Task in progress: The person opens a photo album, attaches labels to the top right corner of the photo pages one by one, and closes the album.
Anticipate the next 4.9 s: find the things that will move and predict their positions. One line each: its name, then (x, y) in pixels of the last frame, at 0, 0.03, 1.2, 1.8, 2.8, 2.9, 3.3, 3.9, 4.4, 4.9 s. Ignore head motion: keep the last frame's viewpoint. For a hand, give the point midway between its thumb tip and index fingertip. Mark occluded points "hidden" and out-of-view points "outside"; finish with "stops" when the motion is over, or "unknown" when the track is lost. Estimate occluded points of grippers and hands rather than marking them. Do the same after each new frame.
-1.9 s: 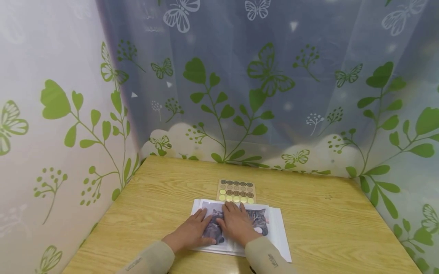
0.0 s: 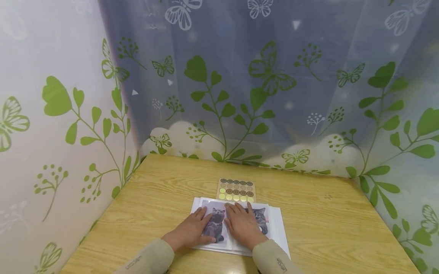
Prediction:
sheet of round stickers: (236, 190) (236, 190) (236, 190) (236, 190) (236, 190) (236, 190) (236, 190) (236, 190) (238, 188) (242, 182)
left hand: (214, 222) (214, 222) (211, 221) (206, 197) (218, 187) (218, 189) (220, 193) (219, 192) (221, 187) (224, 182)
right hand: (225, 208) (226, 208) (243, 199) (258, 192) (256, 193) (255, 193) (254, 195) (254, 195) (256, 190) (261, 186)

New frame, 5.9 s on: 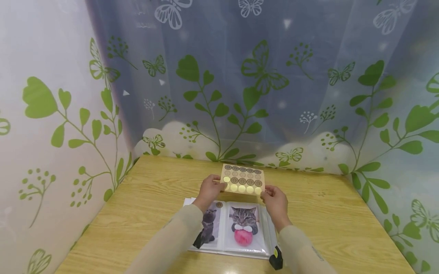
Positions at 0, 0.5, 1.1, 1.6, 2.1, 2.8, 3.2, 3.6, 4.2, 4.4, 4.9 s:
sheet of round stickers: (243, 180) (243, 182) (243, 187) (241, 189) (239, 190) (240, 192) (240, 192) (240, 193) (239, 195) (238, 197) (240, 194)
left hand: (224, 179) (229, 183) (232, 186) (235, 189) (238, 190) stops
right hand: (261, 188) (262, 190) (265, 190) (249, 189) (241, 190) (240, 193) (243, 193) (241, 194) (240, 195) (240, 195) (243, 193)

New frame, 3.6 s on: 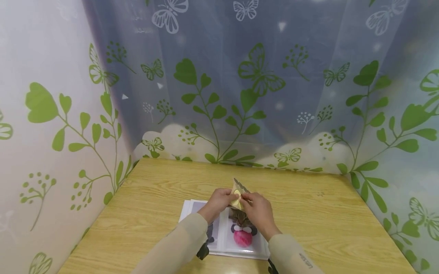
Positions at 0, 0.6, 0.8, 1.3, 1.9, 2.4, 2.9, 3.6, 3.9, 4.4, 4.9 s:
round brown sticker: hidden hidden hidden hidden hidden (253, 194) (259, 197) (261, 199) (262, 200) stops
left hand: (239, 193) (238, 195) (238, 195) (238, 194) (235, 195) (232, 192) (224, 185) (216, 182) (217, 182) (225, 192) (233, 211)
right hand: (240, 195) (239, 196) (239, 195) (242, 194) (246, 191) (253, 189) (259, 193) (263, 196) (263, 197) stops

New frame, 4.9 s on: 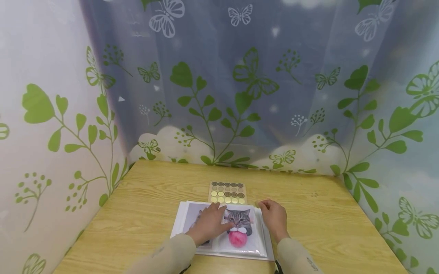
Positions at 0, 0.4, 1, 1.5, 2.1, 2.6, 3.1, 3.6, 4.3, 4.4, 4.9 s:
round brown sticker: (257, 204) (256, 205) (255, 206) (253, 206) (249, 208) (246, 210) stops
left hand: (229, 211) (233, 221) (237, 226) unknown
right hand: (258, 200) (257, 200) (255, 202) (253, 201) (248, 204) (245, 207) (244, 208) (242, 210) stops

